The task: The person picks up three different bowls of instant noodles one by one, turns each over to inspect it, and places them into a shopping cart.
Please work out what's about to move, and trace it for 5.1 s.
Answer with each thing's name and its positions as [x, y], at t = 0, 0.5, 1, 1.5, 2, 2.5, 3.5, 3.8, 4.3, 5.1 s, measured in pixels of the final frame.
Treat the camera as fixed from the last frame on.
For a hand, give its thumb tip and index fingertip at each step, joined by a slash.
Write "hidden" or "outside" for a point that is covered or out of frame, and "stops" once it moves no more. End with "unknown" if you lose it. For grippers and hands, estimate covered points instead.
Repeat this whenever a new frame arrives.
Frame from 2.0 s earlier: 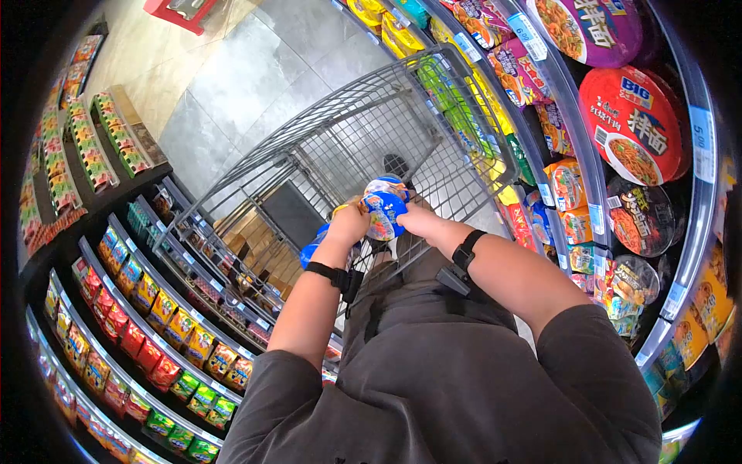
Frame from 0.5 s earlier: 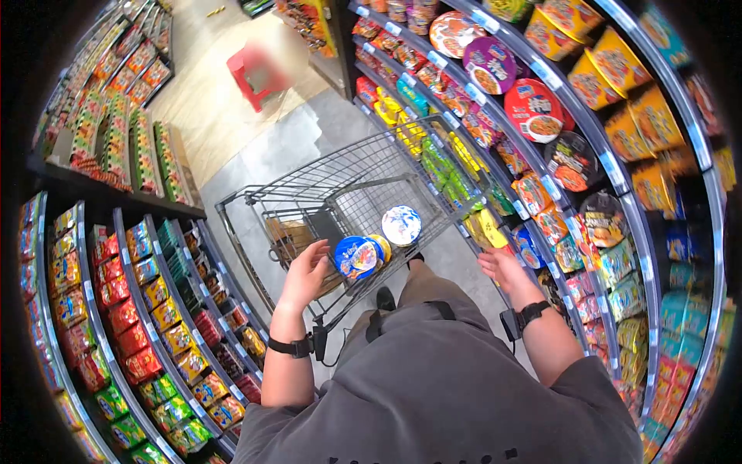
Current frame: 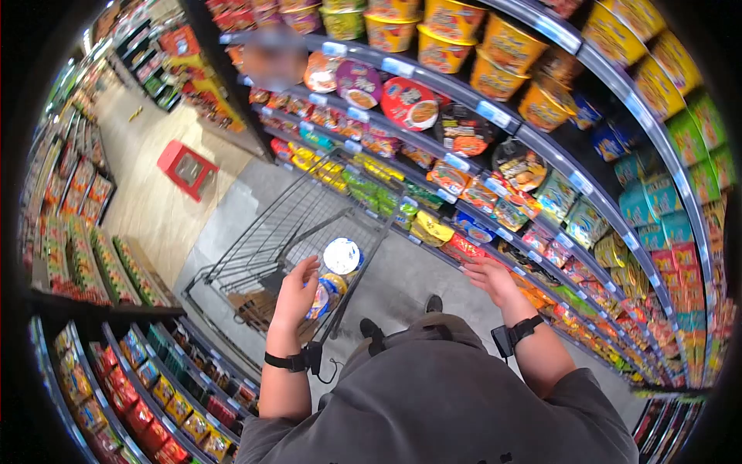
yellow instant noodle bowl: [547, 104] [547, 104] [547, 104] [547, 104] [546, 106] [579, 122] [504, 252] [398, 306] [315, 330] [333, 255]
left hand: [315, 274]/[316, 259] [448, 226]/[451, 209] [512, 202]/[513, 183] [528, 129]/[531, 104] [535, 112]/[527, 81] [557, 130]/[563, 97] [496, 285]/[479, 248] [383, 343]/[363, 311] [305, 367]/[289, 338] [325, 268]/[314, 259]
right hand: [481, 267]/[473, 259] [561, 281]/[553, 271] [596, 263]/[589, 249] [597, 188]/[594, 159] [569, 138]/[567, 113] [593, 163]/[600, 130] [536, 279]/[526, 239] [450, 317]/[422, 290] [349, 336]/[336, 315] [343, 244]/[339, 239]

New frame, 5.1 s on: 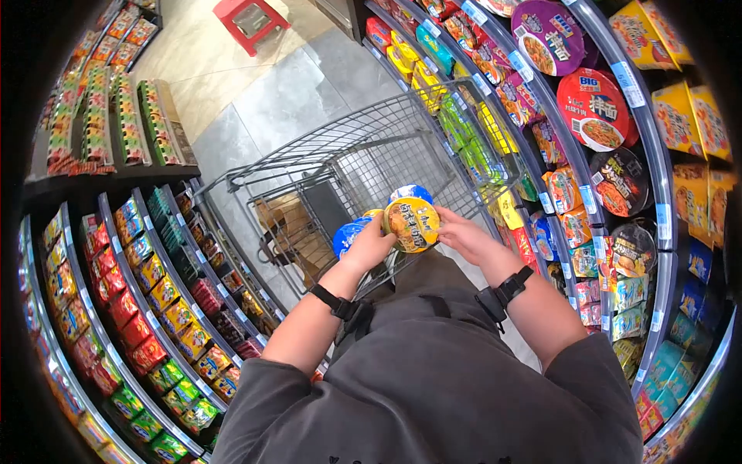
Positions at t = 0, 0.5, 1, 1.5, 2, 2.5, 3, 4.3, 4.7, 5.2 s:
blue instant noodle bowl: [350, 238] [350, 238] [359, 244] [350, 252] [333, 316] [429, 355] [587, 365] [680, 339] [673, 332] [677, 332]
left hand: [396, 237]/[384, 212] [392, 224]/[381, 203] [338, 244]/[327, 231] [324, 265]/[313, 244] [327, 382]/[268, 311] [419, 424]/[390, 325] [569, 408]/[613, 357] [673, 352]/[696, 325] [667, 340]/[691, 314] [667, 343]/[691, 329]
right hand: [436, 229]/[428, 209] [432, 210]/[424, 194] [378, 248]/[373, 249] [356, 259]/[364, 260] [383, 332]/[371, 342] [498, 411]/[511, 358] [574, 409]/[602, 375] [659, 376]/[678, 363] [658, 364]/[674, 353] [646, 382]/[664, 366]

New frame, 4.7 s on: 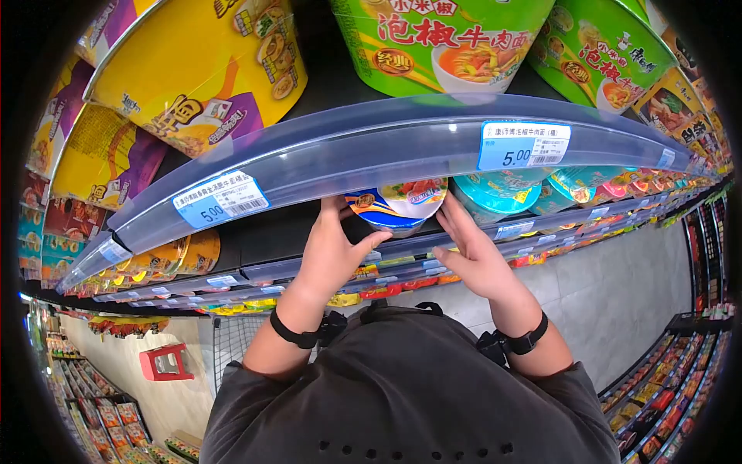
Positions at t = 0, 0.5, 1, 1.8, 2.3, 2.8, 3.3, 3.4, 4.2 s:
yellow instant noodle bowl: [270, 400] [270, 400] [270, 400] [270, 400] [270, 400] [270, 400] [273, 399] [273, 399] [228, 451]
blue instant noodle bowl: [395, 204] [401, 190] stops
left hand: [386, 238]/[343, 179] [379, 250]/[339, 201] [307, 383]/[294, 370] outside outside [270, 443]/[265, 435] [272, 413]/[273, 410] [272, 414]/[273, 412] outside/[217, 449]
right hand: [435, 252]/[444, 188] [462, 283]/[457, 224] [443, 346]/[424, 334] [293, 446]/[283, 438] [274, 456]/[270, 443] [267, 412]/[270, 401] [274, 392]/[283, 387] [275, 392]/[283, 386] [222, 434]/[237, 438]

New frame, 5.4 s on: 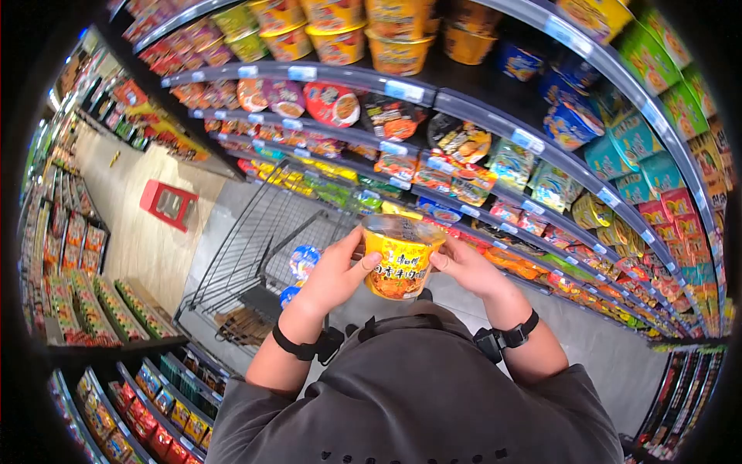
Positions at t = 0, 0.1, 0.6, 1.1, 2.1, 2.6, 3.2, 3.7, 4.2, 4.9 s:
yellow instant noodle bowl: [400, 255] [430, 243] [517, 171] [499, 72] [465, 61] stops
left hand: [380, 256]/[374, 236] [412, 237]/[400, 213] [498, 179]/[484, 146] [489, 100]/[468, 51] [443, 85]/[429, 48] [384, 140]/[384, 119] [285, 294]/[275, 278] [229, 370]/[218, 360] [225, 373]/[217, 363] [282, 288]/[282, 284]
right hand: [430, 254]/[419, 235] [460, 245]/[448, 234] [542, 194]/[532, 172] [523, 94]/[525, 73] [482, 86]/[490, 60] [522, 129]/[516, 108] [487, 223]/[475, 219] [363, 279]/[350, 278] [295, 314]/[289, 308] [305, 250]/[312, 245]

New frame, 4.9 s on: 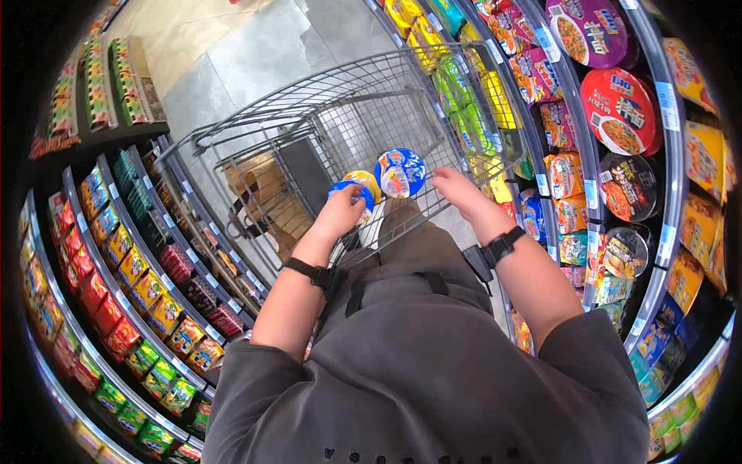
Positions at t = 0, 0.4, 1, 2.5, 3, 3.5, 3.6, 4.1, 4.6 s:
blue instant noodle bowl: [401, 173] [399, 174] [381, 183] [563, 404] [606, 383] [649, 368] [658, 361] [674, 327] [672, 322]
left hand: [364, 202]/[361, 189] [376, 179]/[372, 175] [350, 191]/[343, 157] [538, 413]/[582, 400] [586, 392]/[621, 373] [631, 373]/[660, 356] [640, 365]/[664, 350] [658, 330]/[684, 310] [658, 323]/[682, 306]
right hand: [429, 181]/[431, 171] [421, 178]/[421, 168] [409, 172]/[405, 168] [560, 416]/[580, 383] [593, 396]/[603, 380] [621, 387]/[641, 374] [628, 382]/[650, 371] [647, 351]/[664, 339] [649, 345]/[663, 333]

